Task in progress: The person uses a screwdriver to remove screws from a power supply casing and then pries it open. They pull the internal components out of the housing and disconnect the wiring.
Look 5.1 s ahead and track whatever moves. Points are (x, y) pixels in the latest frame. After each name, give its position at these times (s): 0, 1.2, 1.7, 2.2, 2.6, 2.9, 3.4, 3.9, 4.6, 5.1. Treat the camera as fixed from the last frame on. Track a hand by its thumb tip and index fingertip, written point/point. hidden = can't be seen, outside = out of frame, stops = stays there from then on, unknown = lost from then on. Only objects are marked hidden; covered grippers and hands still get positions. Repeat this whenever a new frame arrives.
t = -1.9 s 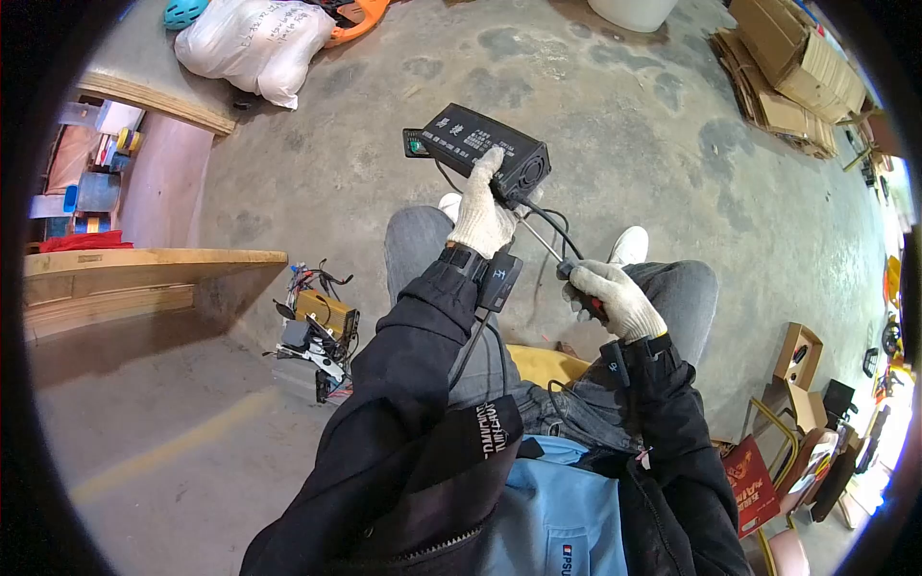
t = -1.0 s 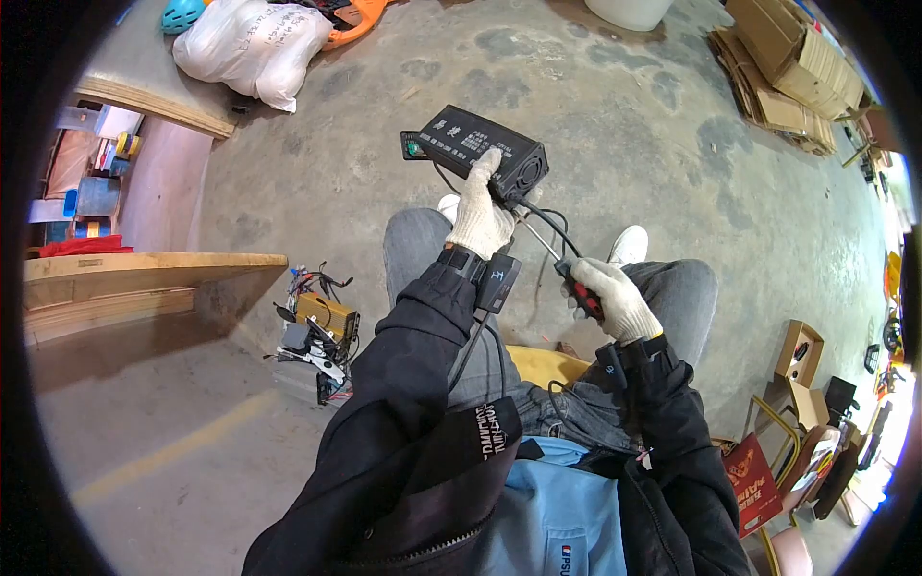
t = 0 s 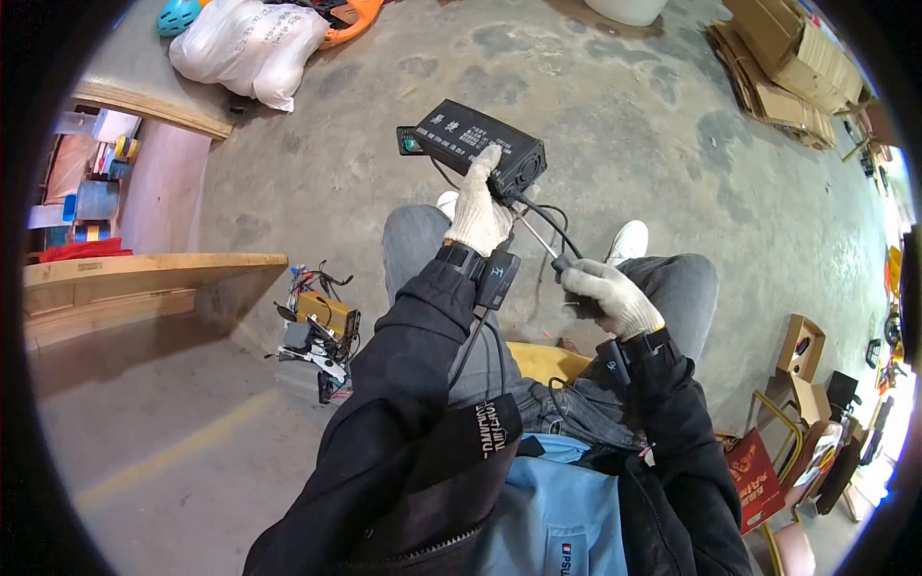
red and black screwdriver: (560, 264) (554, 268) (562, 269) (537, 263) (523, 222) (525, 225) (526, 229) (523, 231) (541, 260) (569, 281)
right hand: (571, 269)/(561, 278) (550, 292)/(556, 283) (559, 284)/(557, 294) (535, 233)/(535, 223) (525, 205)/(521, 209) (526, 199)/(523, 210) (525, 201)/(521, 209) (522, 203)/(514, 207) (535, 241)/(527, 241) (559, 256)/(560, 265)

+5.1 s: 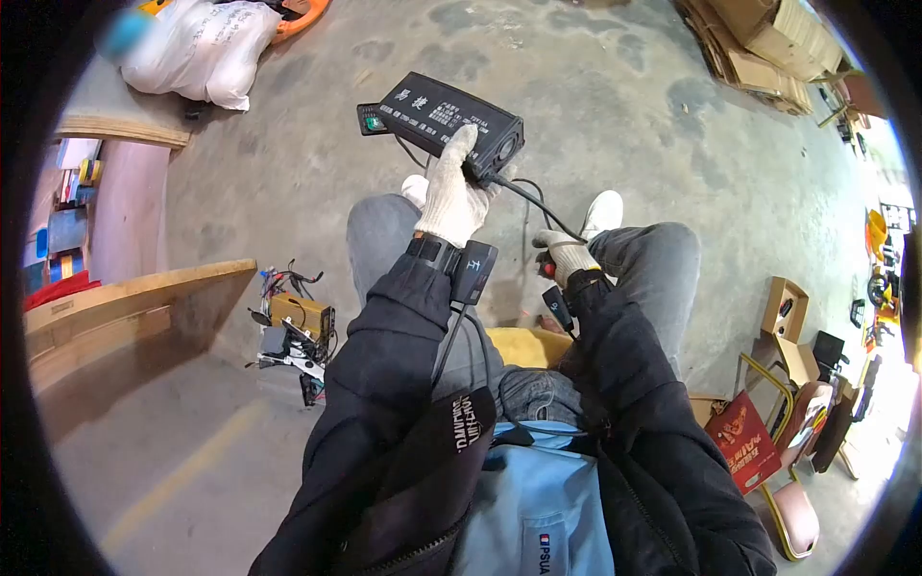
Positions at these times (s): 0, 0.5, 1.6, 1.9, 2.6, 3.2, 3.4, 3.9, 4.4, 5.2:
black power supply with cables: (451, 125) (450, 126) (445, 134) (443, 134) (447, 132) (443, 128) (439, 128) (437, 130) stops
red and black screwdriver: (547, 259) (547, 256) (573, 222) (544, 228) (543, 227) (542, 233) (540, 229) (544, 225) (554, 205) (548, 210)
right hand: (535, 234)/(536, 243) (538, 240)/(540, 244) (594, 240)/(575, 240) (562, 240)/(545, 240) (560, 240)/(543, 241) (555, 247)/(542, 245) (552, 248)/(545, 235) (577, 214)/(560, 236) (610, 198)/(580, 208) (594, 214)/(575, 215)

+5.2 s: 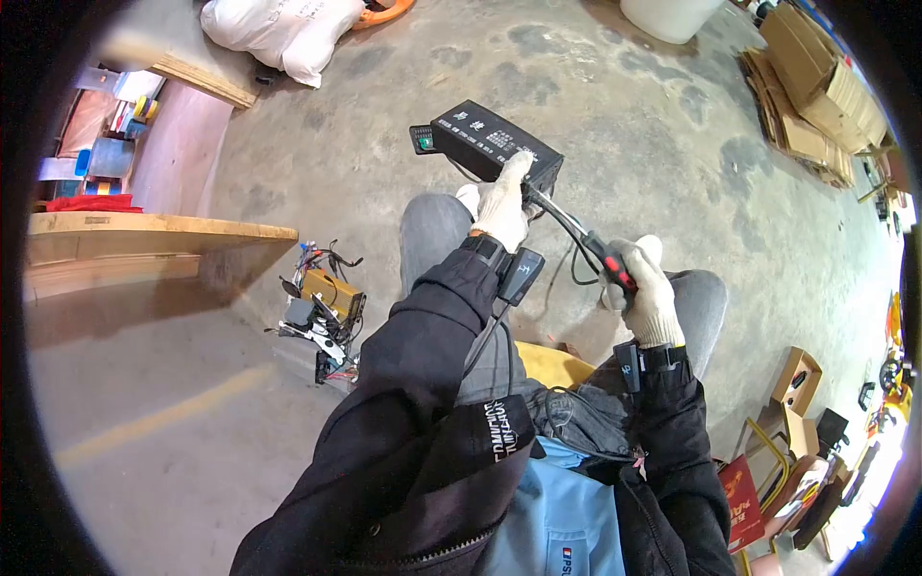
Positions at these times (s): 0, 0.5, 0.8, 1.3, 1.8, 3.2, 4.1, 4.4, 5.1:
red and black screwdriver: (589, 239) (590, 237) (591, 236) (592, 236) (595, 232) (598, 232) (593, 237) (592, 238) (612, 233)
right hand: (630, 250)/(613, 248) (632, 249)/(618, 242) (635, 242)/(616, 240) (644, 239)/(617, 243) (650, 239)/(633, 235) (639, 245)/(634, 229) (636, 246)/(624, 238) (637, 246)/(617, 249) (654, 245)/(634, 245)

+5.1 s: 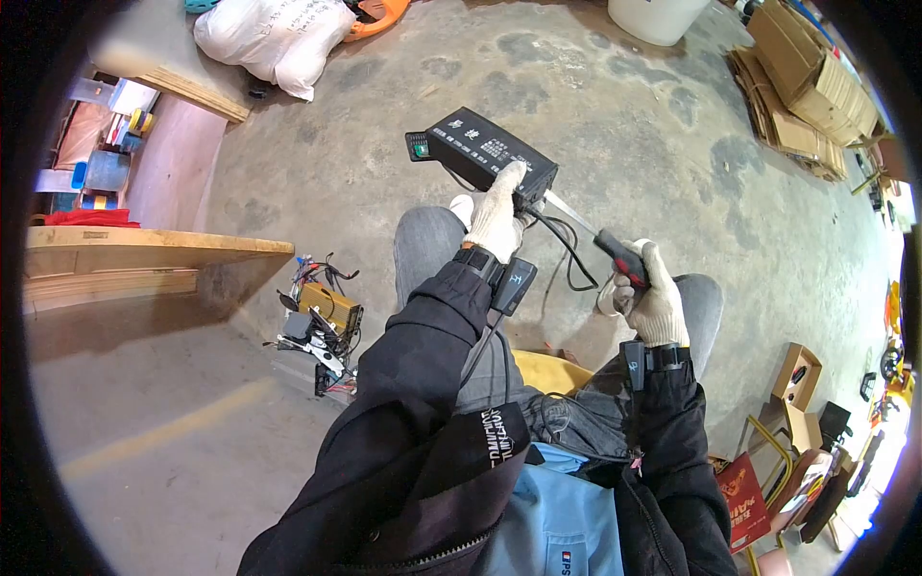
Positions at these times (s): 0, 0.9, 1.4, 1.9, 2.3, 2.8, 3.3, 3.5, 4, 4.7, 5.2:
black power supply with cables: (490, 156) (500, 152) (502, 155) (505, 162) (510, 162) (516, 163) (517, 164) (519, 164) (520, 164) (521, 159) (522, 153)
red and black screwdriver: (602, 239) (559, 201) (586, 212) (619, 250) (628, 248) (619, 240) (607, 254) stops
left hand: (519, 163)/(524, 167) (530, 178)/(527, 181) (528, 177)/(523, 180) (528, 173)/(533, 180) (527, 175)/(531, 175) (522, 169)/(531, 171) (522, 171)/(529, 171) (524, 171)/(530, 170) stops
right hand: (644, 249)/(624, 250) (529, 210)/(532, 224) (562, 222)/(562, 233) (602, 265)/(614, 268) (610, 257)/(617, 260) (628, 251)/(609, 251) (619, 267)/(603, 265) (620, 265)/(600, 261) (618, 263)/(599, 262) (633, 263)/(606, 263) (630, 266)/(601, 267)

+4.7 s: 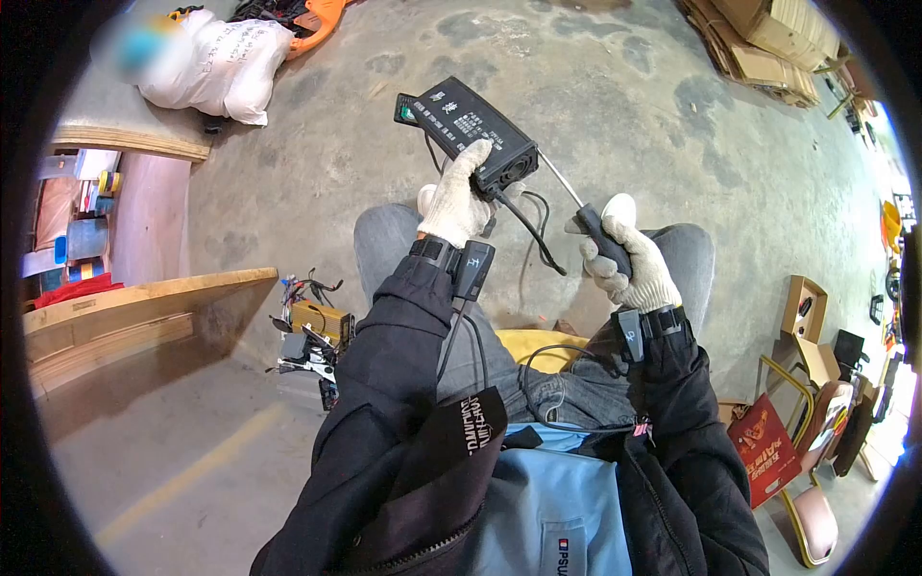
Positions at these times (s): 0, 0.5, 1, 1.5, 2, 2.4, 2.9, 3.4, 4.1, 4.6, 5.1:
black power supply with cables: (474, 132) (473, 126) (464, 128) (458, 129) stops
red and black screwdriver: (585, 212) (583, 212) (591, 191) (585, 191) stops
right hand: (611, 217)/(583, 222) (608, 220)/(578, 227) (637, 197)/(613, 203) (626, 203)/(609, 204) (630, 200)/(613, 199) (630, 203)/(613, 198) (631, 201)/(616, 200) (631, 201)/(613, 201) (615, 209)/(599, 215) (619, 208)/(598, 212) (632, 201)/(605, 210)

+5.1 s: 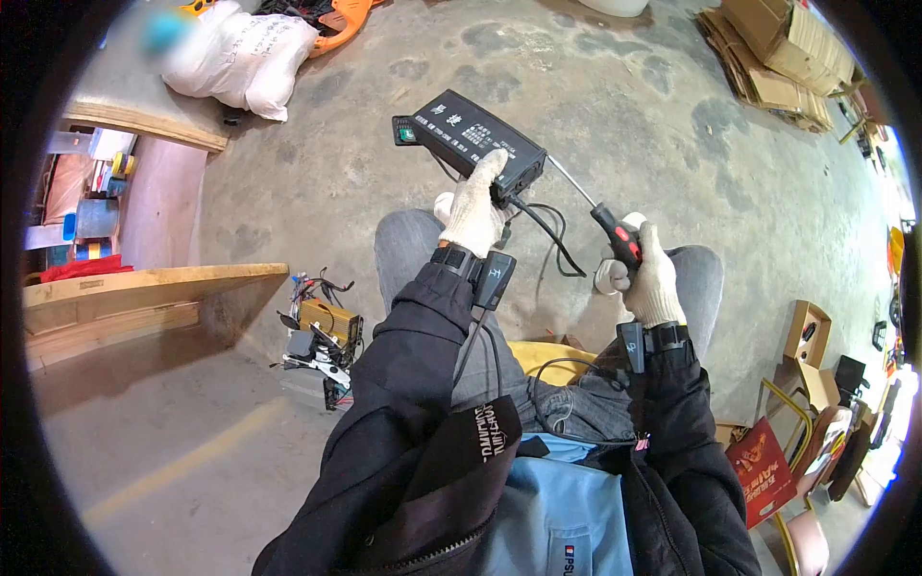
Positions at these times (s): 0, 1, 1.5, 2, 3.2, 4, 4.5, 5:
black power supply with cables: (478, 141) (479, 141) (478, 143) (480, 142) (482, 146) (489, 153) stops

